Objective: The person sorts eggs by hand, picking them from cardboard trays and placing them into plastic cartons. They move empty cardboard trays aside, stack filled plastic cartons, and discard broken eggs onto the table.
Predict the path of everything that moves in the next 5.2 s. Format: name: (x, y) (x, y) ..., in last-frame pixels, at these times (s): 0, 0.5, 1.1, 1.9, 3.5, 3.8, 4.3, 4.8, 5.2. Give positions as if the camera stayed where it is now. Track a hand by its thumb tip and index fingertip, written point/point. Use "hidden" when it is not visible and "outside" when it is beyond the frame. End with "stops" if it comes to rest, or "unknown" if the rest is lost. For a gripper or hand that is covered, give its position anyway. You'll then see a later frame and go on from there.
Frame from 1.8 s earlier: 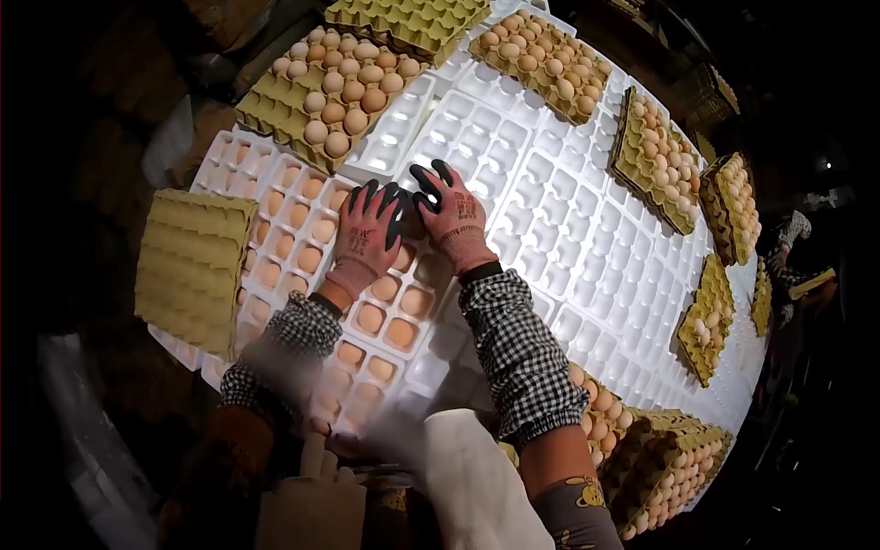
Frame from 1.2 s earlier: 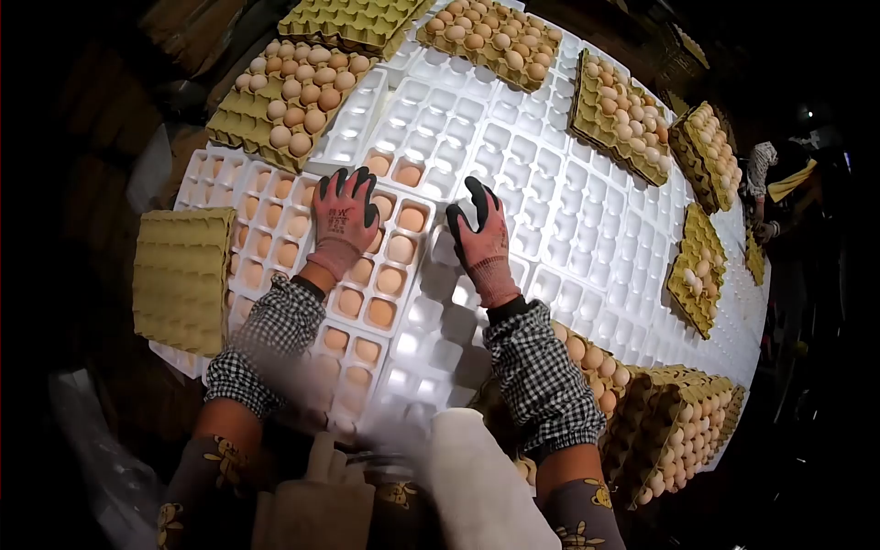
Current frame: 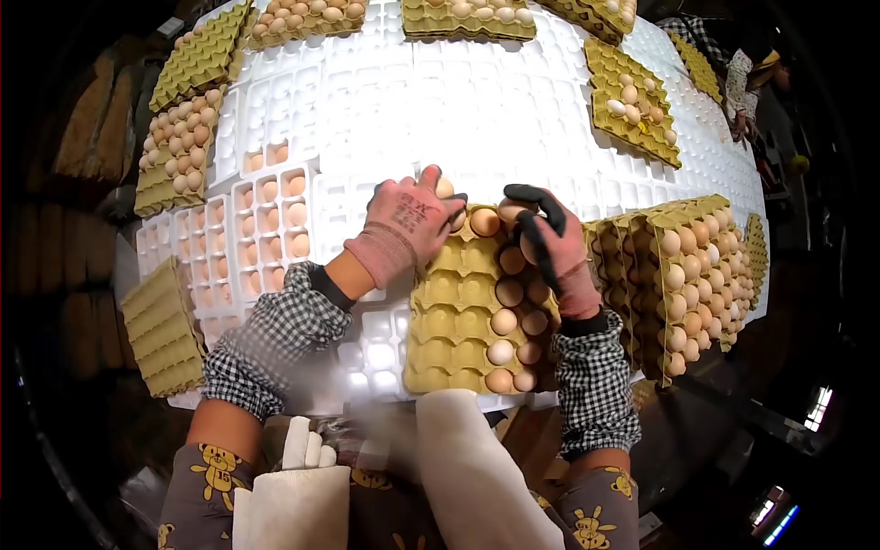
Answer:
handful of brown eggs: (443, 203) (288, 149) (267, 149) hidden hidden hidden hidden hidden hidden
handful of brown eggs: (520, 227) (447, 168) (302, 87) (306, 100) (306, 100) (306, 100) (306, 100) hidden hidden
handful of brown eggs: hidden hidden hidden (525, 369) (587, 347) (575, 331) (478, 223) (279, 79) hidden
handful of brown eggs: hidden hidden hidden (507, 328) (513, 304) (510, 277) (262, 117) (253, 97) (251, 106)
left hand: (443, 225)/(457, 189) (299, 154)/(284, 135) (267, 139)/(257, 123) (426, 332)/(433, 306) (509, 329)/(512, 288) (506, 303)/(518, 287) (280, 128)/(267, 106) (259, 97)/(250, 80) (252, 106)/(243, 92)
right hand: (516, 221)/(513, 190) (442, 171)/(441, 153) (287, 95)/(289, 81) (505, 410)/(505, 375) (608, 341)/(583, 324) (608, 318)/(570, 297) (487, 220)/(462, 195) (281, 87)/(283, 68) (342, 70)/(345, 52)

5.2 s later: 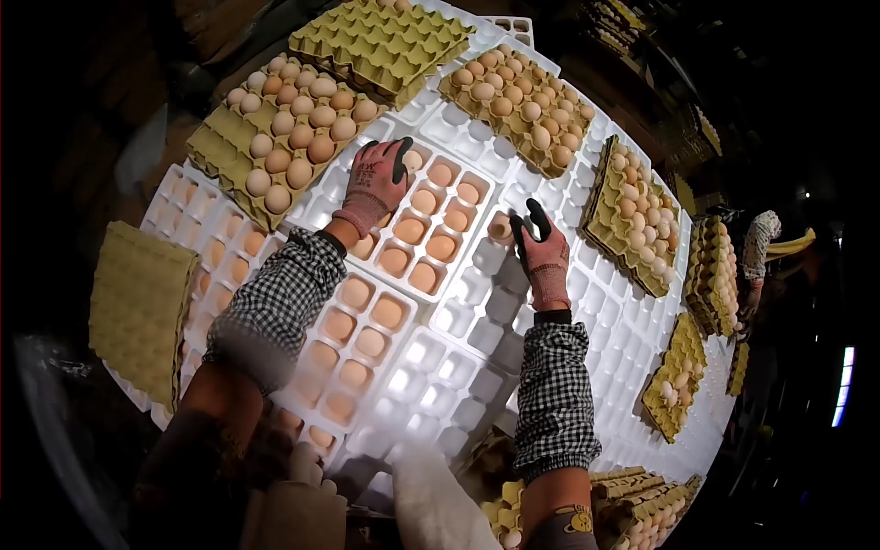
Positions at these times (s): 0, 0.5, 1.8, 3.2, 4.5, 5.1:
pale egg: (411, 161) (402, 145) (523, 234) (505, 233) stops
handful of brown eggs: hidden hidden hidden (549, 508) (482, 327) (459, 286)
handful of brown eggs: hidden hidden hidden (547, 512) (574, 441) (520, 318)
left hand: (401, 168)/(404, 142) (407, 161)/(405, 157) (501, 247)/(528, 212) (549, 528)/(555, 511) (487, 350)/(494, 320) (473, 299)/(486, 271)
right hand: (518, 225)/(532, 204) (523, 254)/(539, 227) (549, 226)/(539, 207) (526, 528)/(544, 515) (564, 453)/(588, 429) (503, 323)/(514, 292)

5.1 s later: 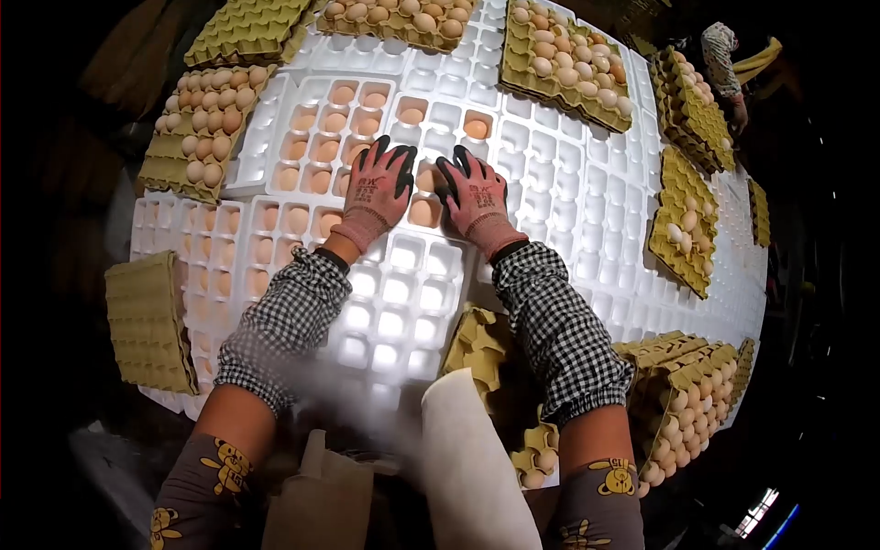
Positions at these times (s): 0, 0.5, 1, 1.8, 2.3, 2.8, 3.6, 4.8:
yellow cardboard egg tray: (502, 385) (502, 385) (502, 385) (502, 385) (502, 385) (502, 385) (512, 383) (137, 336)
handful of brown eggs: (392, 179) (414, 206) (414, 206) (414, 206) hidden hidden hidden hidden
handful of brown eggs: (461, 186) (463, 203) (463, 203) (463, 203) (463, 203) (463, 203) hidden hidden
handful of brown eggs: hidden (598, 434) (613, 489) (617, 538) (558, 287) (520, 127) (524, 207) hidden
handful of brown eggs: hidden (613, 402) (607, 405) (566, 464) (421, 153) (438, 117) hidden hidden
left hand: (403, 183)/(405, 153) (588, 378)/(609, 358) (617, 399)/(621, 373) (550, 482)/(559, 457) (422, 174)/(414, 135) (446, 133)/(453, 103) (423, 454)/(401, 409) (167, 382)/(139, 360)
right hand: (446, 198)/(444, 163) (563, 405)/(598, 390) (596, 463)/(594, 442) (612, 504)/(606, 494) (529, 284)/(540, 251) (507, 139)/(511, 119) (570, 441)/(602, 410) (254, 448)/(244, 414)

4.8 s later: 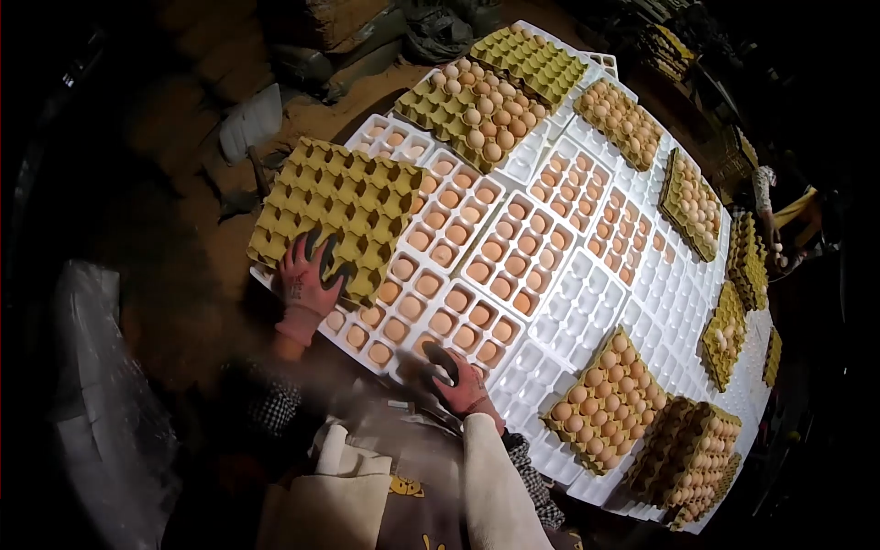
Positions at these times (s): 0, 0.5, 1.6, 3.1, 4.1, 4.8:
yellow cardboard egg tray: (337, 217) (322, 241) (330, 191) stops
yellow cardboard egg tray: (472, 113) (472, 113) (533, 221) (522, 221) (531, 252) (478, 266)
stack of empty cardboard trays: (330, 227) (321, 242) (329, 194) stops
handful of brown eggs: hidden hidden (507, 187) (482, 147) stops
handful of brown eggs: hidden hidden hidden (538, 150) (519, 150) (519, 150)
handful of brown eggs: hidden hidden hidden hidden (540, 255) (490, 272)
handful of brown eggs: hidden hidden hidden hidden (543, 281) (500, 313)
left hand: (340, 278)/(326, 238) (268, 235)/(261, 212) (481, 203)/(480, 190) (479, 149)/(490, 141) (491, 213)/(498, 187) (473, 283)/(494, 261)
right hand: (427, 377)/(434, 342) (358, 300)/(382, 270) (581, 271)/(584, 272) (535, 147)/(542, 137) (592, 275)/(604, 278) (493, 324)/(510, 305)

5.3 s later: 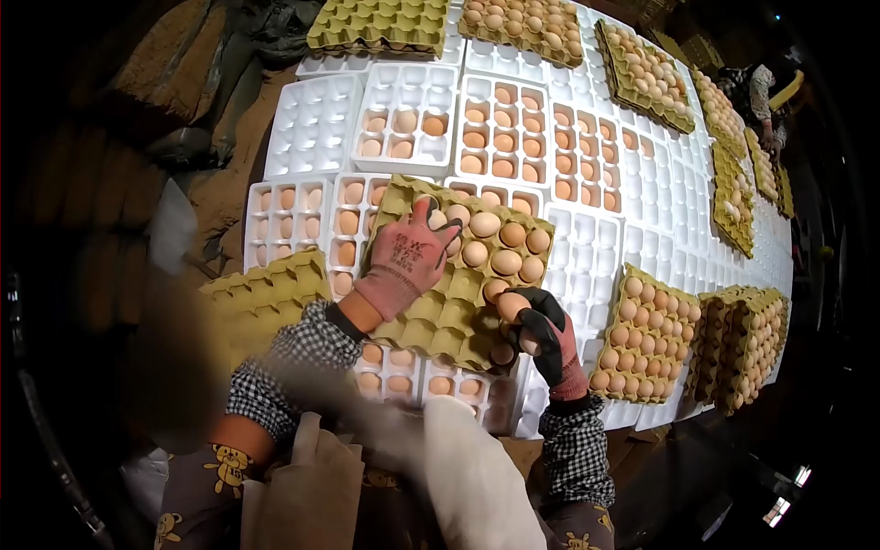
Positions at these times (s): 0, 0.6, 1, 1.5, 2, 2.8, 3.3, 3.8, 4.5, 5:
handful of brown eggs: (440, 227) (418, 136) (390, 91) (385, 105) (402, 115) hidden hidden hidden hidden hidden
handful of brown eggs: (516, 312) (500, 255) (443, 95) (414, 64) (433, 83) (433, 83) hidden hidden hidden hidden
handful of brown eggs: hidden hidden hidden hidden (425, 206) (483, 233) (315, 87) (308, 97) stops
handful of brown eggs: hidden hidden hidden hidden (454, 210) (505, 137) (413, 79) (448, 98) (567, 308) (534, 314)
handful of brown eggs: hidden hidden hidden hidden hidden hidden hidden hidden (518, 219) (537, 258)
left hand: (440, 259)/(449, 221) (423, 159)/(423, 133) (397, 96)/(392, 74) (391, 109)/(386, 87) (414, 222)/(429, 190) (472, 277)/(478, 251) (325, 91)/(309, 75) (299, 103)/(292, 85) (518, 232)/(524, 212) (519, 276)/(529, 253)
right hand: (520, 315)/(514, 298) (503, 286)/(511, 239) (443, 114)/(451, 85) (404, 71)/(414, 56) (463, 220)/(461, 186) (503, 137)/(507, 124) (412, 72)/(414, 64) (437, 98)/(440, 80) (538, 299)/(548, 289) (524, 340)/(530, 312)

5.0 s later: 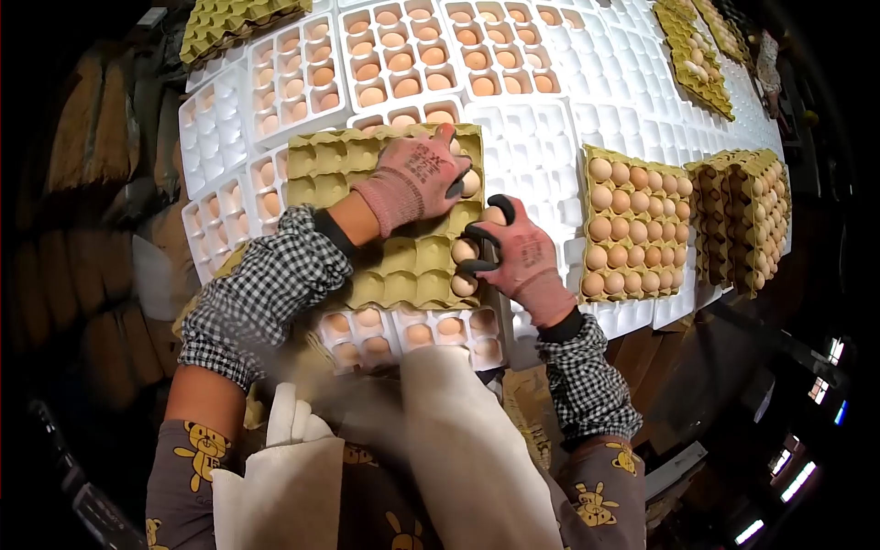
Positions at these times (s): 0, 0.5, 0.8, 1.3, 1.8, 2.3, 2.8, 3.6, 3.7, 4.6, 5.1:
yellow cardboard egg tray: (385, 220) (385, 220) (385, 220) (385, 220) (385, 220) (385, 220) (394, 215) (245, 347) (245, 343) (264, 373) (264, 373)
full cardboard egg tray: (635, 227) (635, 227) (635, 227) (635, 227) (635, 227) (635, 227) (635, 227) (635, 227) (635, 227) (656, 245) (666, 257)
handful of brown eggs: (484, 231) (494, 216) (246, 111) (220, 106) (220, 123) (220, 123) (220, 123) hidden hidden hidden hidden
handful of brown eggs: (461, 168) (208, 132) (183, 134) (184, 150) (188, 147) (188, 147) hidden hidden hidden hidden hidden
brown egg: (465, 283) (465, 283) (465, 283) (465, 283) (465, 283) (357, 195) (238, 203) hidden hidden hidden hidden
left hand: (451, 194)/(456, 165) (232, 137)/(210, 121) (198, 131)/(190, 118) (205, 168)/(190, 147) (272, 236)/(272, 203) (315, 219)/(293, 183) (233, 214)/(223, 198) (245, 419)/(217, 417) (248, 414)/(221, 411) (618, 264)/(600, 256) (619, 323)/(626, 298)
right hand: (481, 263)/(478, 230) (512, 204)/(483, 188) (238, 122)/(243, 102) (216, 141)/(209, 105) (469, 262)/(466, 215) (372, 268)/(387, 201) (463, 254)/(486, 200) (307, 382)/(276, 343) (315, 385)/(287, 344) (682, 251)/(691, 237) (634, 323)/(638, 297)

